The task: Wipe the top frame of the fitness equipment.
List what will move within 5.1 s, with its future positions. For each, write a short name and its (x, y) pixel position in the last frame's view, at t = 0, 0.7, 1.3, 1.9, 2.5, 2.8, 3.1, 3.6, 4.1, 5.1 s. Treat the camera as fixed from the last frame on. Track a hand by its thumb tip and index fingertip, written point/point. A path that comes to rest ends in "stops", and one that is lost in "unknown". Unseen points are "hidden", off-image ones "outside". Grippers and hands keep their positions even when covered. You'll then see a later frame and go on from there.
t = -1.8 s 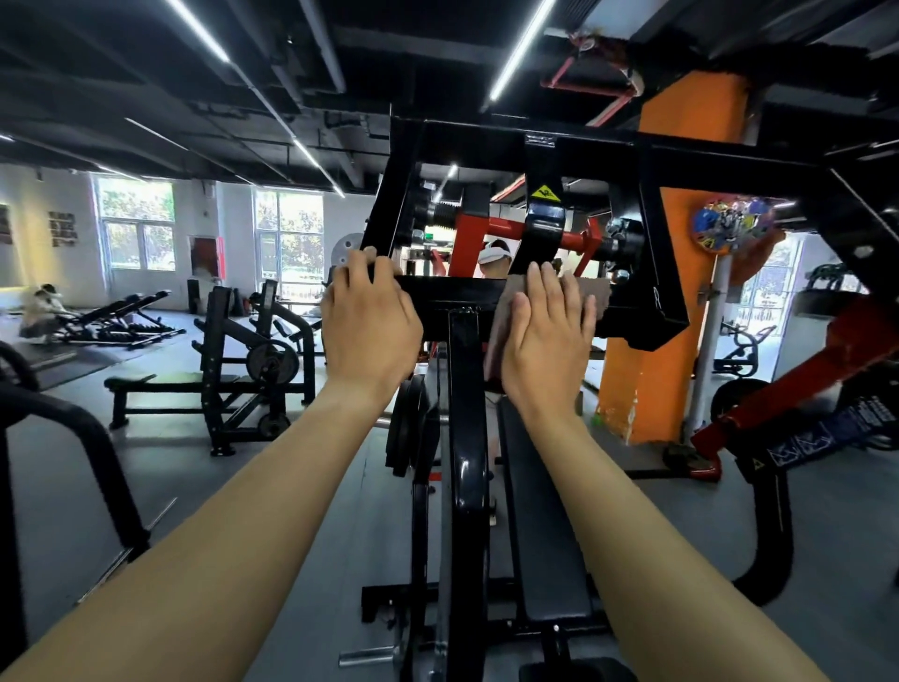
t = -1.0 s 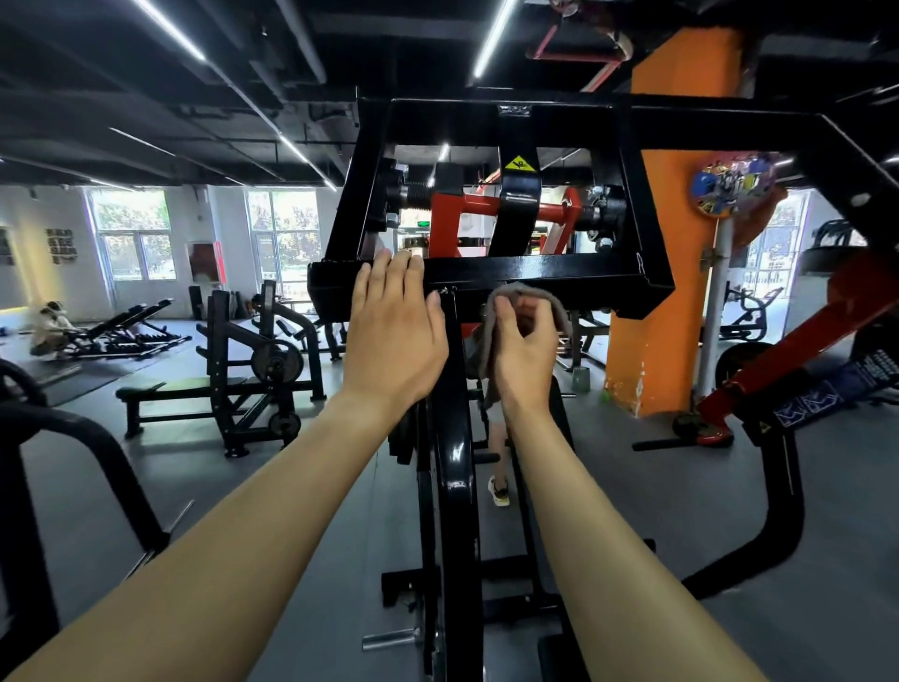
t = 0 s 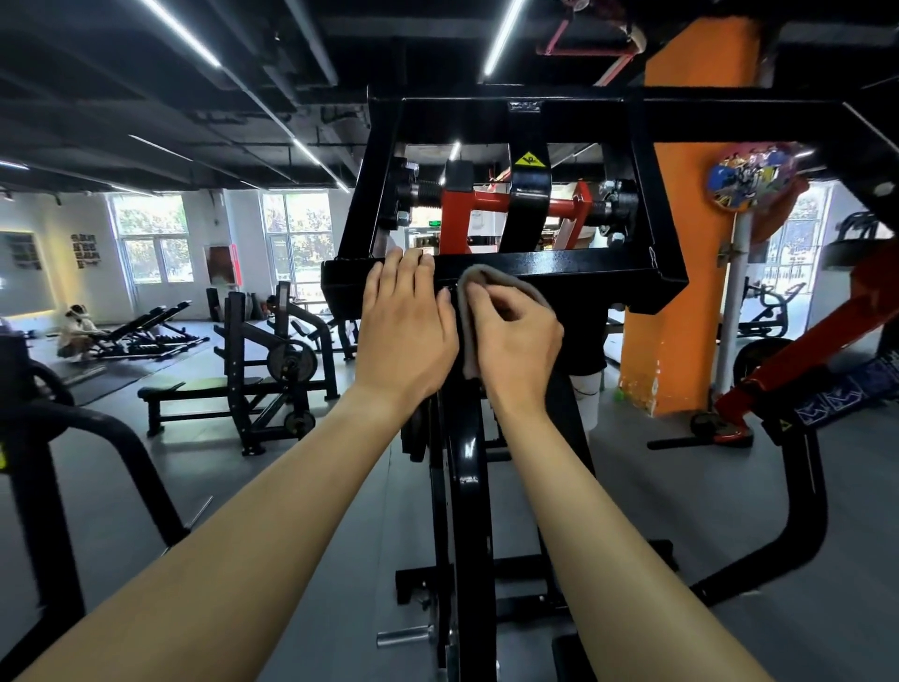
gray-brown cleaning cloth: (487, 307) (478, 321) (427, 297) (429, 330) (378, 286) (355, 265) (354, 275) (339, 265) (367, 247) (373, 273)
left hand: (438, 288)/(421, 259) (434, 287)/(424, 260) (347, 319)/(356, 258) (345, 330)/(355, 264) (292, 289)/(298, 260) (294, 282)/(314, 271) (284, 294)/(302, 286) (282, 330)/(293, 322) (315, 253)/(338, 267) (319, 251)/(337, 264)
right hand: (484, 283)/(475, 284) (483, 297)/(460, 315) (412, 336)/(415, 333) (428, 318)/(431, 304) (358, 283)/(367, 268) (325, 268)/(331, 249) (339, 289)/(341, 250) (370, 331)/(344, 308) (349, 245)/(354, 213) (379, 225)/(386, 230)

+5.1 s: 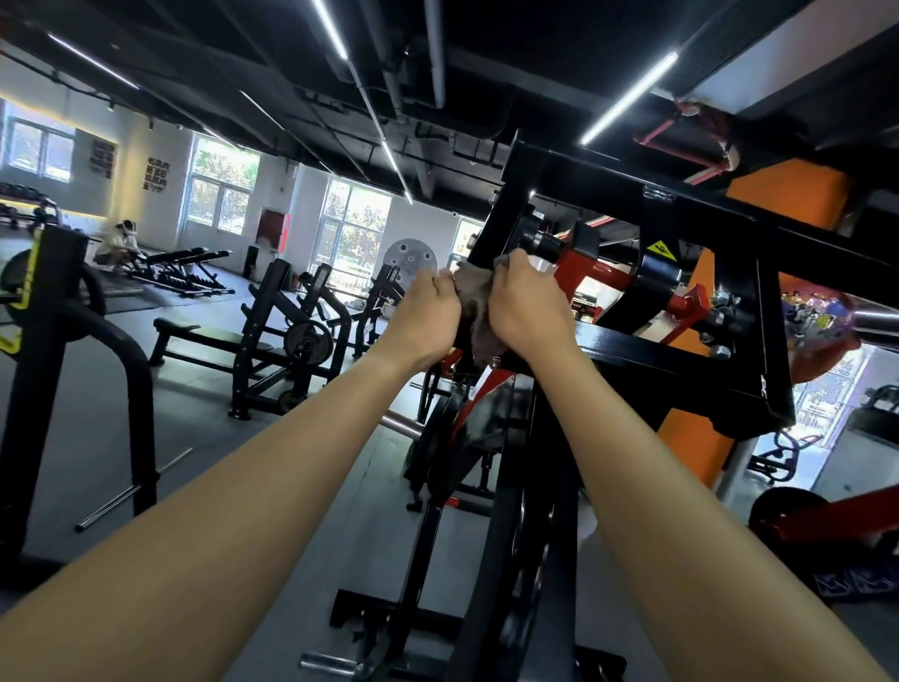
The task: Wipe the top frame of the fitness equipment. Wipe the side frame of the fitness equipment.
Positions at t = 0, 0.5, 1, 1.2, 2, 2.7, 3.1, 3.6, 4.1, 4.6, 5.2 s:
gray-brown cleaning cloth: (480, 307) (480, 310) (477, 308) (480, 296) (490, 306) (481, 296) (474, 311) (473, 281) (486, 229) (467, 247) (455, 258)
left hand: (442, 270)/(447, 286) (439, 271)/(449, 287) (441, 269)/(451, 288) (442, 273)/(449, 292) (437, 274)/(452, 300) (445, 297)/(459, 316) (444, 278)/(445, 293) (437, 290)/(435, 300) (450, 256)/(464, 267) (443, 254)/(460, 266) (429, 239)/(446, 257)
right hand: (507, 265)/(506, 271) (505, 278)/(496, 276) (459, 286)/(446, 270) (454, 273)/(451, 286) (483, 287)/(489, 245) (466, 285)/(464, 261) (450, 290)/(468, 257) (455, 251)/(463, 233) (465, 236)/(465, 236) (442, 270)/(453, 275) (435, 285)/(454, 270)

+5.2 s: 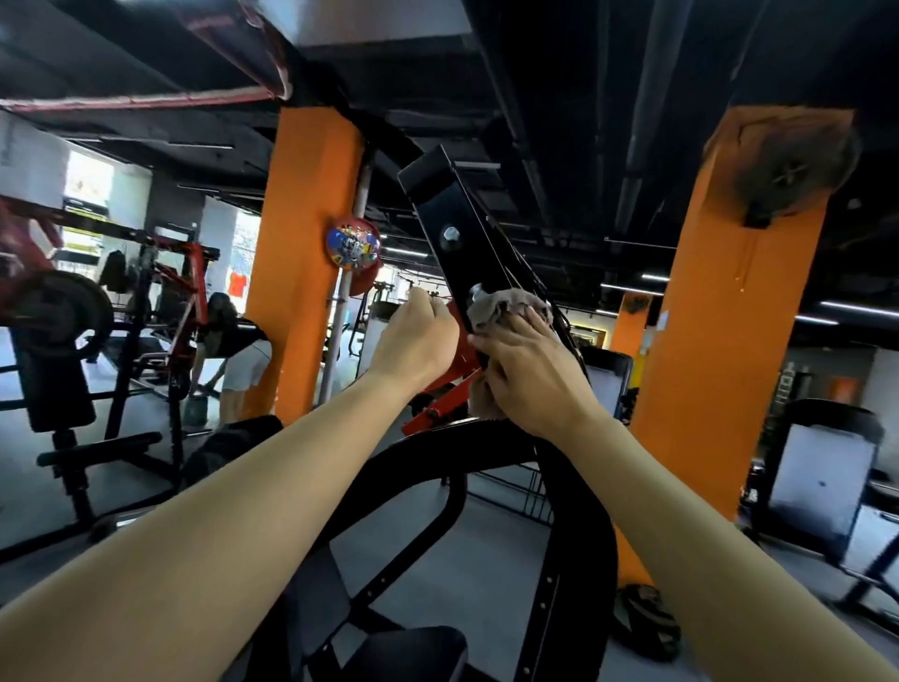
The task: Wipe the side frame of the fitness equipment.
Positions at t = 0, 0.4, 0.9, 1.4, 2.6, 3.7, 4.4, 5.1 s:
gray-brown cleaning cloth: (503, 326) (514, 277) (498, 269) (467, 211) (444, 180) (432, 199) (451, 231) (456, 205)
left hand: (438, 295)/(442, 311) (452, 266)/(455, 279) (437, 246)/(443, 255) (418, 234)/(430, 241) (389, 204)/(396, 212) (396, 161)/(396, 166) (417, 178)/(420, 153) (420, 197)/(414, 162)
right hand: (494, 359)/(474, 332) (490, 272)/(500, 234) (485, 269)/(497, 226) (450, 229)/(440, 197) (404, 205)/(398, 155) (433, 132)/(431, 152) (460, 159)/(449, 159) (465, 163)/(461, 185)

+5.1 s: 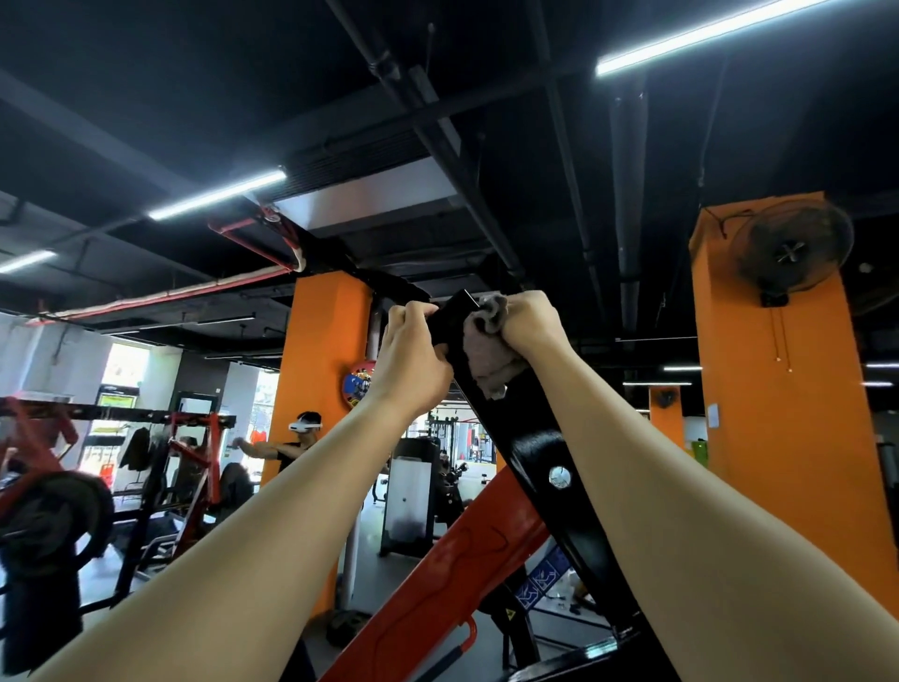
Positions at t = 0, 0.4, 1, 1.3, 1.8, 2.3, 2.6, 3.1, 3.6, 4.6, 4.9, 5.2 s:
gray-brown cleaning cloth: (492, 349) (489, 351) (488, 349) (468, 339) (458, 339) (463, 354) (490, 381) (487, 393) (512, 426) (610, 542) (626, 522) (696, 603)
left hand: (449, 349)/(436, 312) (445, 353)/(436, 313) (434, 350)/(426, 309) (395, 371)/(397, 356) (392, 392)/(391, 392) (415, 392)/(422, 388) (433, 399)/(438, 391) (447, 431)/(454, 422) (471, 459)/(479, 447) (554, 490)/(530, 497) (579, 545)/(551, 548) (601, 565)/(558, 574)
right hand: (495, 302)/(494, 326) (486, 297)/(482, 308) (453, 342)/(444, 312) (428, 357)/(423, 343) (433, 369)/(435, 366) (447, 381)/(428, 326) (449, 383)/(472, 322) (476, 363)/(496, 319) (505, 403)/(527, 356) (617, 507)/(638, 500) (628, 518)/(643, 512) (747, 575)/(717, 624)

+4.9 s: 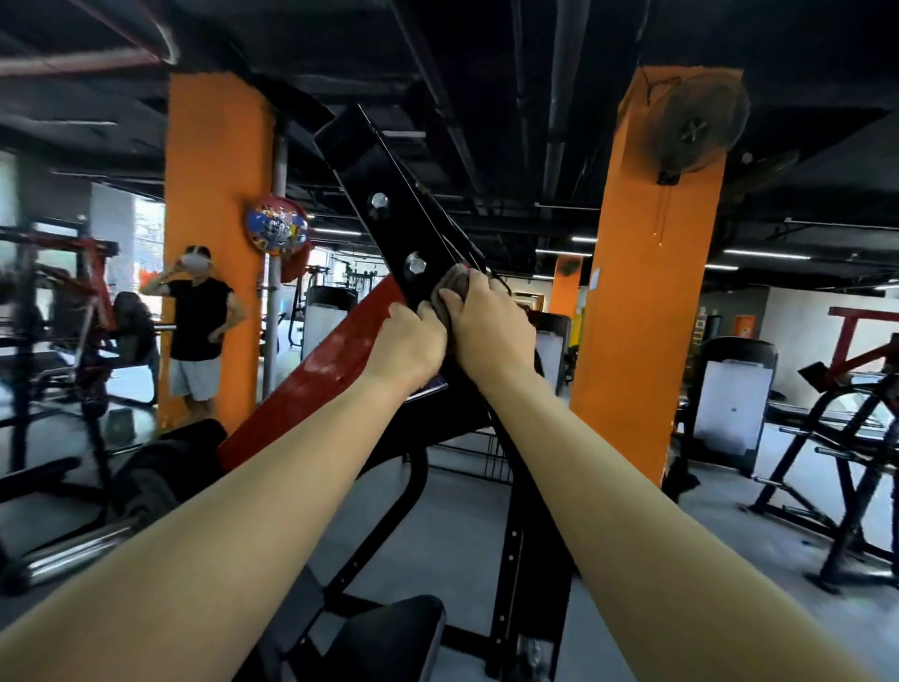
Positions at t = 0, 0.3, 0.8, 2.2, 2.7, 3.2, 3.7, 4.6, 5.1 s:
gray-brown cleaning cloth: (455, 295) (480, 334) (479, 343) (470, 490) (482, 499) (512, 413) (506, 396) (524, 431) (534, 453)
left hand: (422, 308)/(408, 318) (431, 316)/(410, 331) (431, 339)/(424, 353) (460, 434)/(464, 427) (494, 423)/(497, 456) (493, 381)/(453, 394) (489, 374)/(473, 404) (509, 429)/(506, 442) (522, 462)/(525, 465)
right hand: (454, 289)/(469, 293) (511, 318)/(489, 344) (469, 346)/(486, 317) (472, 428)/(485, 427) (502, 422)/(491, 414) (529, 382)/(532, 354) (522, 371)/(526, 376) (536, 423)/(539, 411) (540, 450)/(545, 440)

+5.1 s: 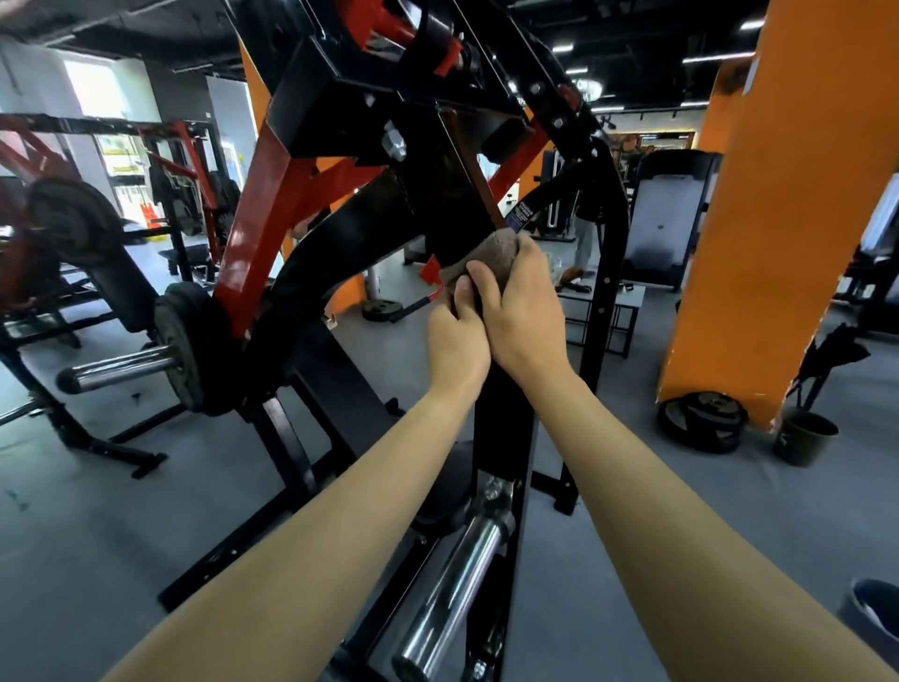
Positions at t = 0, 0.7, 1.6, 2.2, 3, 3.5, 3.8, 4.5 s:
gray-brown cleaning cloth: (482, 267) (488, 265) (503, 369) (504, 373) (501, 461) (505, 471) (513, 458) (554, 486)
left hand: (462, 278)/(480, 287) (469, 289)/(483, 291) (485, 358)/(492, 359) (482, 344)/(489, 346) (490, 463)/(483, 456) (486, 453)/(481, 441) (488, 441)/(481, 432) (531, 358)/(465, 360)
right hand: (479, 259)/(499, 249) (490, 272)/(500, 268) (515, 356)/(520, 359) (514, 361)/(523, 356) (512, 460)/(519, 449) (518, 455)/(519, 446) (545, 449)/(529, 412) (529, 408)/(519, 425)

